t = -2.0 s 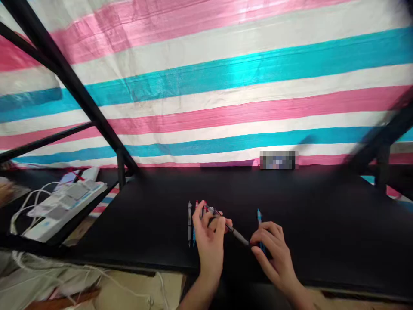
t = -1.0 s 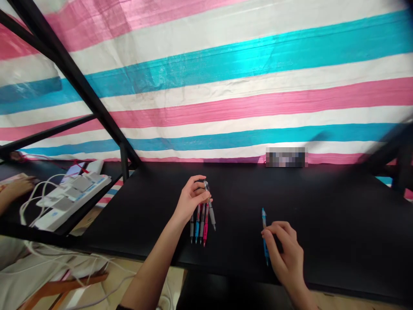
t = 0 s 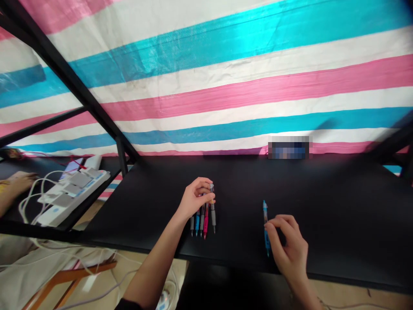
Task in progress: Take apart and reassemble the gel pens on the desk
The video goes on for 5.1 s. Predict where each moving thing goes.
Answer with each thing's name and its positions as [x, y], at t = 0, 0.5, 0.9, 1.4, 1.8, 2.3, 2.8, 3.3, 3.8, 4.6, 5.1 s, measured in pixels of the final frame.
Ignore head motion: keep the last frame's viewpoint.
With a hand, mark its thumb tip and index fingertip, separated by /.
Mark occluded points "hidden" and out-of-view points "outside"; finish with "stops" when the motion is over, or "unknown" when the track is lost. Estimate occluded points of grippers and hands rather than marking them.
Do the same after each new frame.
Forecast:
blue gel pen: [266, 228] [266, 228] [266, 228] [266, 228] [263, 232] [237, 231] [234, 227] [235, 229] [239, 227] [237, 228] [242, 223]
left hand: [218, 195]/[212, 185] [215, 194]/[213, 184] [214, 201]/[218, 191] [212, 192]/[219, 183] [269, 236]/[271, 239] [218, 228]/[229, 225] [212, 222]/[221, 222] [211, 227]/[212, 229] [209, 225]/[210, 229] [207, 226]/[208, 230] [203, 224]/[204, 224]
right hand: [269, 224]/[267, 229] [268, 224]/[266, 229] [268, 224]/[267, 230] [284, 225]/[279, 231] [293, 223]/[285, 231] [258, 221]/[259, 243] [250, 227]/[248, 226] [261, 227]/[260, 238] [264, 231]/[259, 235] [265, 227]/[264, 244] [264, 228]/[265, 224]

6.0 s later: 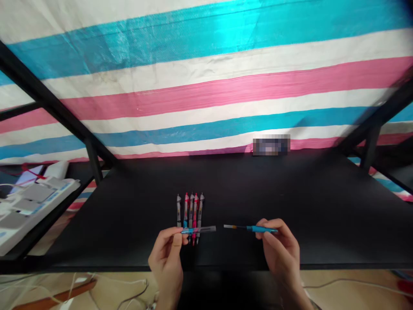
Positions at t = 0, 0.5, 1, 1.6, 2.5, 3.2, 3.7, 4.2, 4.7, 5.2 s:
blue gel pen: [243, 227] [240, 230] [230, 233] [230, 236] [221, 233] [223, 237] stops
left hand: [178, 231]/[179, 231] [180, 231]/[181, 231] [184, 233]/[184, 232] [190, 236]/[192, 236] [188, 235]/[190, 235] [193, 238]/[194, 237] [193, 239]/[194, 238] [191, 238]/[193, 239] [188, 239]/[190, 239] [190, 237]/[192, 234]
right hand: [266, 231]/[265, 229] [264, 233]/[265, 232] [262, 235]/[262, 233] [256, 237]/[255, 236] [244, 237]/[241, 217] [247, 236]/[242, 234] [244, 238]/[242, 230] [243, 235]/[242, 240] [244, 235]/[251, 255] [246, 235]/[251, 254]

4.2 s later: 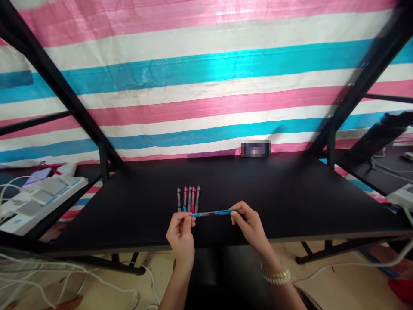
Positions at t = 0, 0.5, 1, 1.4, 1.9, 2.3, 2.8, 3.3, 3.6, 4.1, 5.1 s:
blue gel pen: [212, 214] [213, 213] [213, 212] [213, 208] [214, 199] [201, 193] [201, 183] [200, 187] [199, 187] [200, 188] [200, 204]
left hand: [189, 213]/[190, 215] [187, 214]/[188, 215] [188, 210]/[189, 211] [192, 207]/[190, 204] [209, 193]/[189, 183] [197, 184]/[183, 176] [204, 171]/[196, 161] [204, 176]/[197, 168] [203, 176]/[196, 168] [204, 178]/[198, 169] [204, 195]/[202, 183]
right hand: [230, 211]/[230, 215] [231, 209]/[237, 225] [232, 209]/[237, 224] [230, 210]/[233, 219] [233, 208]/[229, 214] [240, 202]/[234, 212] [240, 204]/[234, 213] stops

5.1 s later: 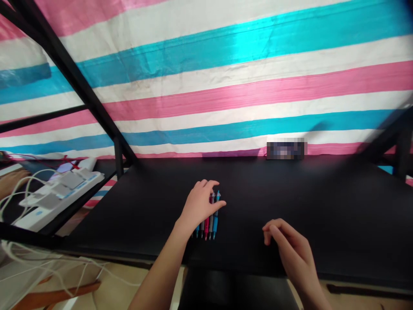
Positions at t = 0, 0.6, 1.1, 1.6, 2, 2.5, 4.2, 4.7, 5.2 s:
gray-grip black gel pen: [212, 216] [212, 216] [230, 213] [251, 215] [256, 216] [257, 217] [257, 215] [254, 213] [258, 223]
blue gel pen: [216, 214] [216, 214] [233, 218] [254, 220] [262, 221] stops
gray-grip black gel pen: [197, 223] [197, 223] [220, 205] [241, 209] [243, 211] [241, 213] [236, 214] [234, 211] [236, 210]
blue-grip gel pen with red top: [197, 230] [197, 230] [227, 202] [245, 203] [246, 202] [245, 203] [240, 206] stops
gray-grip black gel pen: [202, 226] [202, 226] [229, 199] [247, 202] [249, 201] [247, 202] [246, 206] [243, 202] [246, 221]
pink-red gel pen: [206, 223] [206, 223] [227, 217] [250, 220] [255, 221] [255, 222] [252, 220] [250, 215] [253, 223]
left hand: [222, 203]/[219, 187] [220, 242]/[221, 211] [237, 242]/[237, 215] [263, 244]/[260, 218] [270, 248]/[268, 218] [272, 249]/[271, 215] [273, 257]/[266, 214] [269, 253]/[265, 213] [256, 243]/[256, 214]
right hand: [269, 225]/[265, 235] [271, 225]/[265, 233] [275, 220]/[269, 230] [286, 217]/[280, 228] [289, 216]/[284, 229] [290, 216]/[285, 229] unknown

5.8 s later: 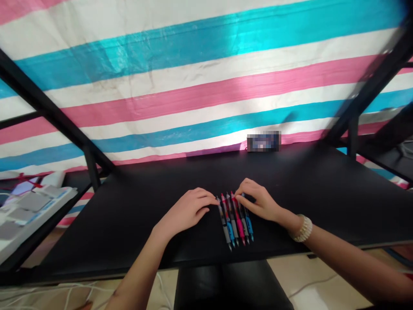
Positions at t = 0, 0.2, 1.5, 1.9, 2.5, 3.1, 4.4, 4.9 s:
gray-grip black gel pen: [224, 223] [224, 225] [228, 196] [226, 198] [223, 201] [221, 202] [224, 193] [222, 196]
left hand: [207, 207]/[220, 208] [217, 206]/[225, 212] [217, 198]/[221, 192] [208, 195]/[209, 197] [204, 194]/[200, 204] [200, 197]/[199, 205] [191, 190]/[189, 198] [194, 192]/[191, 199]
right hand: [235, 196]/[238, 202] [241, 189]/[241, 196] [239, 194]/[239, 200] [238, 195]/[245, 204] [241, 197]/[247, 206] [242, 193]/[252, 214] [257, 186]/[261, 196] [255, 189]/[259, 199]

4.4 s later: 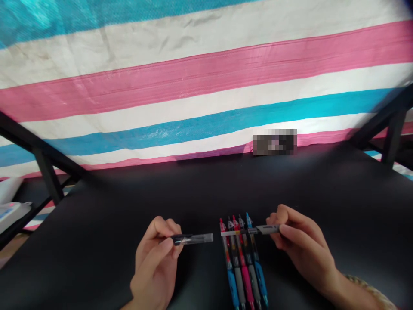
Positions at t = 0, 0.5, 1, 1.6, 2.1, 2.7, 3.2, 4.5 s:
gray-grip black gel pen: [226, 234] [223, 239] [219, 244] [218, 242] [219, 242] [219, 242] [218, 249] [193, 248]
left hand: [172, 234]/[169, 245] [176, 237]/[173, 246] [188, 245]/[186, 251] [188, 241]/[185, 249] [189, 239]/[186, 249] [192, 236]/[190, 244] [199, 238]/[193, 228] [184, 215]/[177, 209]
right hand: [278, 224]/[284, 240] [274, 227]/[281, 244] [258, 243]/[252, 245] [259, 233]/[257, 238] [258, 238]/[255, 241] [259, 243]/[262, 252] [244, 288]/[253, 281] [251, 260]/[244, 261]

